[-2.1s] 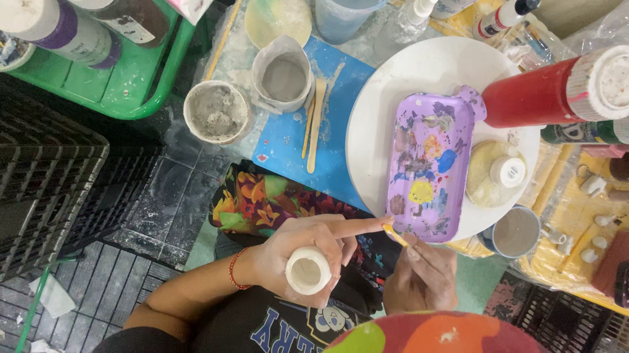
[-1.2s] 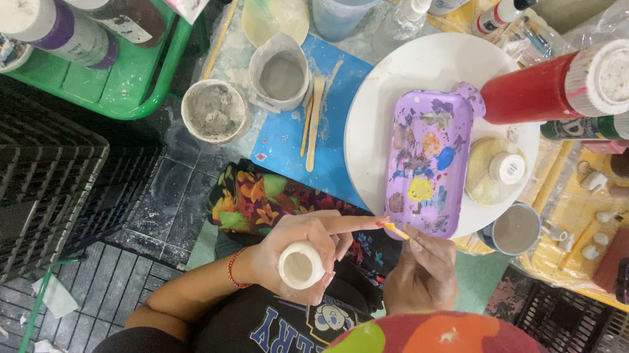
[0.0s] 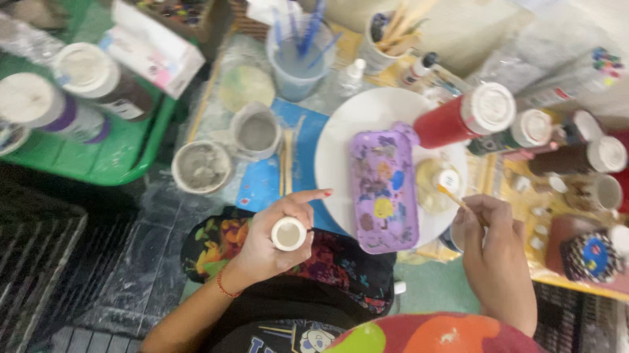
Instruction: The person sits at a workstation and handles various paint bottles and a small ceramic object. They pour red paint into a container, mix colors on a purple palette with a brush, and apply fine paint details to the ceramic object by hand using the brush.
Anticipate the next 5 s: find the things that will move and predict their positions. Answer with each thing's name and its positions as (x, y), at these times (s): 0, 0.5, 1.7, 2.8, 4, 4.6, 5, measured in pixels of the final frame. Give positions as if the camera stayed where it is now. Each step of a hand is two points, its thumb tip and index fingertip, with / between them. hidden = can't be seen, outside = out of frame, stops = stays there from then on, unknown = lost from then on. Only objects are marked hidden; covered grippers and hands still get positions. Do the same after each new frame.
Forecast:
small white paint bottle: (288, 233) (339, 226) (316, 303) (294, 270) (276, 258) stops
thin yellow paintbrush: (462, 204) (482, 146) (378, 236) hidden (326, 212) (333, 217) (331, 215)
crumpled white tissue: hidden hidden (345, 239) (307, 197) (290, 200) (290, 198) (295, 199)
left hand: (315, 242)/(305, 228) (361, 240)/(359, 221) (337, 318)/(334, 289) (316, 282)/(321, 240) (298, 266)/(306, 213) (300, 268)/(307, 207) (301, 269)/(310, 213)
right hand: (474, 218)/(477, 205) (479, 149)/(488, 147) (355, 238)/(373, 223) (326, 197)/(332, 195) (328, 225)/(333, 213) (339, 227)/(342, 217) (336, 227)/(340, 220)

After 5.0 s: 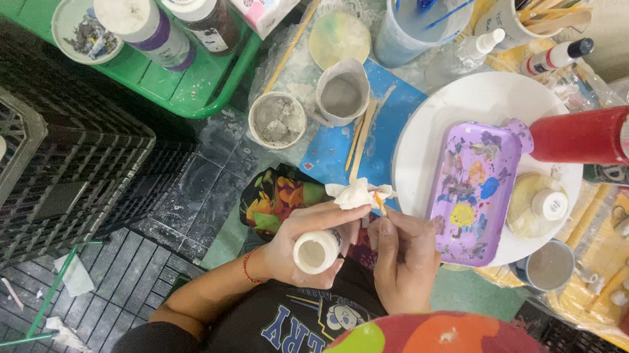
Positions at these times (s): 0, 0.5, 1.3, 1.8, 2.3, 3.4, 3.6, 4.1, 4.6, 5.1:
small white paint bottle: (316, 250) (312, 244) (321, 220) (344, 203) (356, 210) (357, 201) (360, 204) (364, 210) (361, 207) (355, 202)
thin yellow paintbrush: (383, 211) (392, 220) (408, 231) (404, 251) (391, 256) (428, 259) (432, 259) (393, 253) (393, 246) (450, 275)
crumpled white tissue: (358, 194) (353, 189) (348, 162) (311, 155) stops
left hand: (340, 264)/(366, 208) (334, 254)/(359, 198) (343, 232)/(355, 172) (372, 208)/(374, 190) (380, 212)/(376, 193) (379, 203)/(375, 160) (381, 208)/(379, 167) (384, 206)/(375, 178) (382, 207)/(370, 177) (380, 201)/(371, 176)
right hand: (386, 226)/(392, 219) (391, 231)/(405, 223) (398, 225)/(412, 223) (410, 258)/(416, 250) (394, 268)/(399, 259) (447, 268)/(455, 267) (458, 269)/(459, 272) (375, 236)/(393, 235) (379, 234)/(396, 234) (472, 286)/(479, 284)

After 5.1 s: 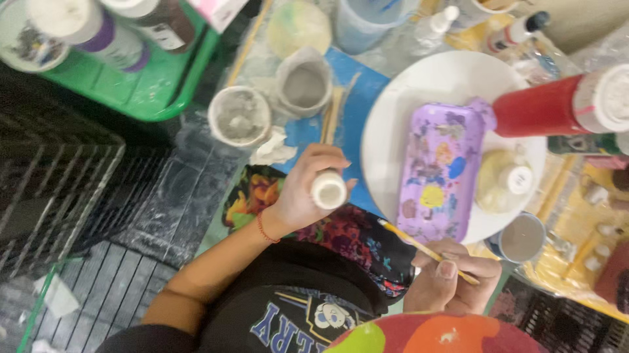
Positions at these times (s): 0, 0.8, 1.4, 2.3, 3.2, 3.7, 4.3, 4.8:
small white paint bottle: (328, 189) (354, 223) stops
thin yellow paintbrush: (429, 252) (465, 220) (460, 216) stops
left hand: (354, 186)/(340, 162) (380, 231)/(373, 211) (380, 223)/(375, 209) stops
right hand: (451, 261)/(457, 259) (462, 231)/(472, 227) (459, 228)/(468, 223) stops

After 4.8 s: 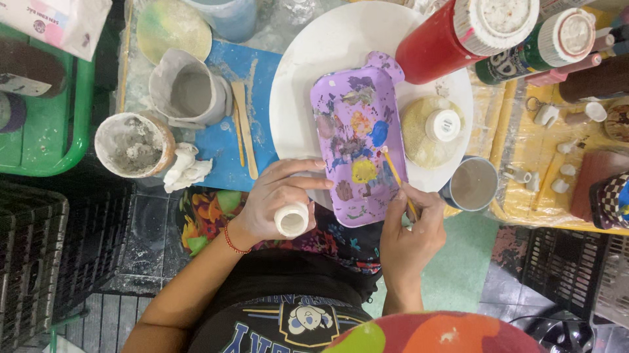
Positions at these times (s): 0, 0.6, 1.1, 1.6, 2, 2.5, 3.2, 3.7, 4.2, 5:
small white paint bottle: (291, 220) (293, 218) (292, 217) (293, 218) (301, 226) stops
thin yellow paintbrush: (400, 184) (396, 184) (394, 181) (403, 184) (413, 183) (405, 182) stops
left hand: (319, 204)/(304, 201) (321, 208)/(306, 201) (320, 205)/(305, 200) (322, 207)/(306, 201) (329, 225)/(313, 209) (329, 235)/(318, 212) (331, 229)/(317, 211) stops
right hand: (401, 193)/(409, 188) (393, 194)/(401, 190) (389, 194)/(399, 188) (412, 202)/(418, 194) (421, 200)/(429, 190) (406, 191)/(413, 188) stops

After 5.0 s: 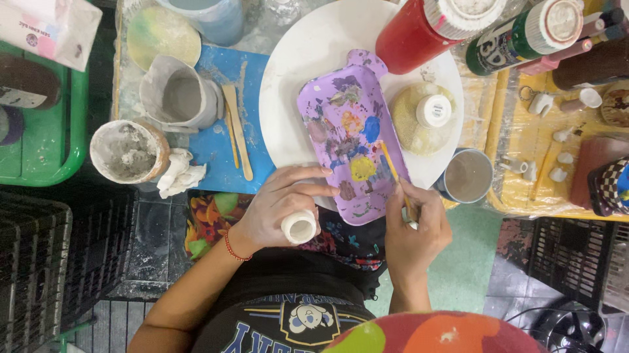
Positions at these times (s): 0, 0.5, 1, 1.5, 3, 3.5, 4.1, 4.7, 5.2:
small white paint bottle: (299, 227) (293, 216) (377, 89) (310, 68) (334, 155) (326, 154) (312, 176) (311, 192) (317, 209)
white bottle cap: (434, 110) (434, 110) (434, 110) (434, 110) (434, 110) (438, 97) (345, 180) (344, 185) (353, 202)
thin yellow paintbrush: (397, 179) (414, 186) (626, 53) (553, 73) (492, 151) (499, 95) (433, 166) (414, 184) (430, 198)
left hand: (325, 227)/(310, 211) (322, 203)/(309, 197) (424, 111)/(409, 55) (344, 95)/(320, 32) (345, 175)/(326, 133) (336, 184)/(342, 121) (312, 190)/(328, 159) (310, 171)/(326, 180) (318, 171)/(346, 207)
right hand: (396, 187)/(405, 189) (434, 191)/(427, 190) outside (567, 92)/(554, 101) (423, 127)/(465, 110) (425, 111)/(466, 90) (347, 205)/(397, 186) (352, 208)/(397, 193) (371, 221)/(414, 206)

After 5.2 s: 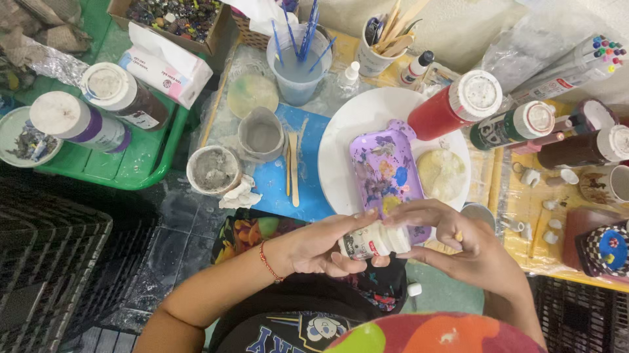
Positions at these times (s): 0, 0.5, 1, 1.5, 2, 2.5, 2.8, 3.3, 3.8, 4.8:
small white paint bottle: (367, 241) (369, 235) (371, 242) (369, 239) (370, 226) (370, 239) (369, 242) (371, 227) (371, 226) (350, 205)
white bottle cap: (397, 237) (395, 225) (402, 235) (396, 230) (395, 224) (398, 233) (399, 235) (393, 223) (390, 219) hidden
thin yellow paintbrush: (458, 236) (450, 213) (459, 226) (441, 221) (441, 210) (448, 240) (453, 235) (434, 214) (396, 216) (361, 176)
left hand: (372, 211)/(389, 242) (368, 206)/(382, 242) (370, 214)/(378, 255) (372, 217)/(376, 247) (381, 240)/(374, 211) (371, 210)/(371, 251) (373, 212)/(371, 256) (382, 242)/(370, 214) (385, 249)/(376, 216) (368, 230)/(367, 189)
right hand: (409, 254)/(447, 240) (408, 240)/(453, 228) (414, 247)/(446, 229) (405, 257)/(413, 208) (404, 243)/(412, 203) (410, 251)/(427, 229) (410, 255)/(436, 229) (399, 247)/(407, 204) (385, 214)/(395, 202) (363, 182)/(364, 165)

